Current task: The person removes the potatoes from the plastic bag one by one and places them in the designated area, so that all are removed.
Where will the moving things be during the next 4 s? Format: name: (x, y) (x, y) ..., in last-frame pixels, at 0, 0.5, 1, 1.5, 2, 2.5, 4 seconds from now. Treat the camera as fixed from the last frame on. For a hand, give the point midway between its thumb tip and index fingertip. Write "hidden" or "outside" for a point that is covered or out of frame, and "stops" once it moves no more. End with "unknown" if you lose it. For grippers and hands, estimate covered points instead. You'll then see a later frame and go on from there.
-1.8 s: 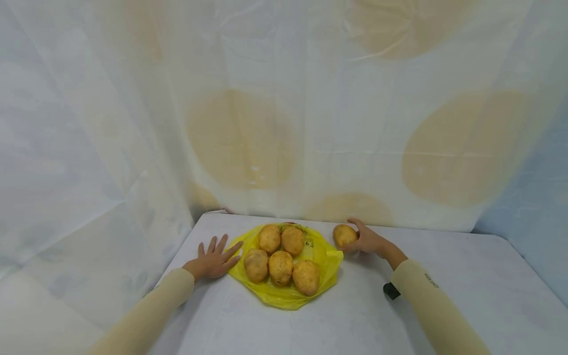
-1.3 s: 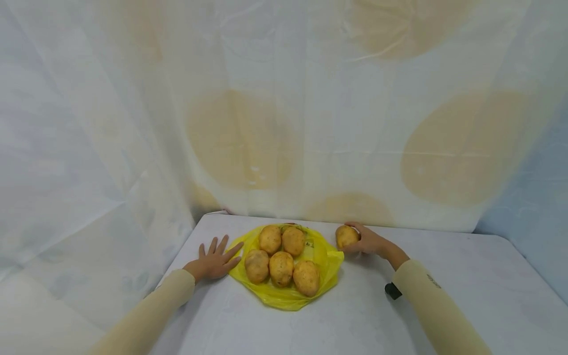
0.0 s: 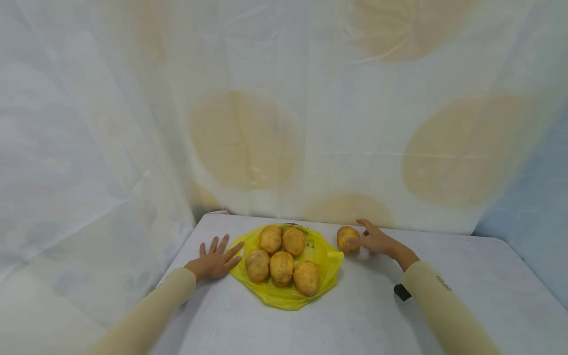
right hand: (353, 230) (369, 220) (369, 222) (361, 222) (356, 225) (342, 231) (306, 263)

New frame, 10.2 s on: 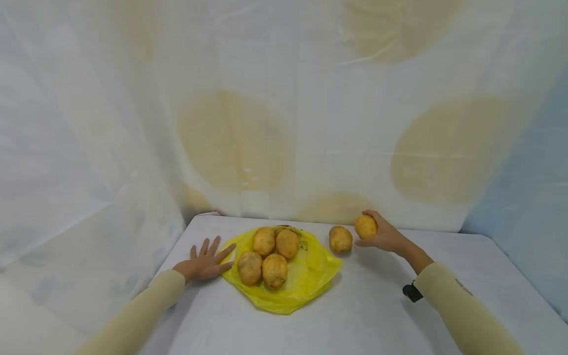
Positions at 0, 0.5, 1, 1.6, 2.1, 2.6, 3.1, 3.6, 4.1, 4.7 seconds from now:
yellow potato: (366, 228) (365, 238) stops
right hand: (360, 227) (363, 237) (360, 240) (359, 241) (359, 240) (361, 239) (381, 220) (384, 227) (371, 220) (342, 226)

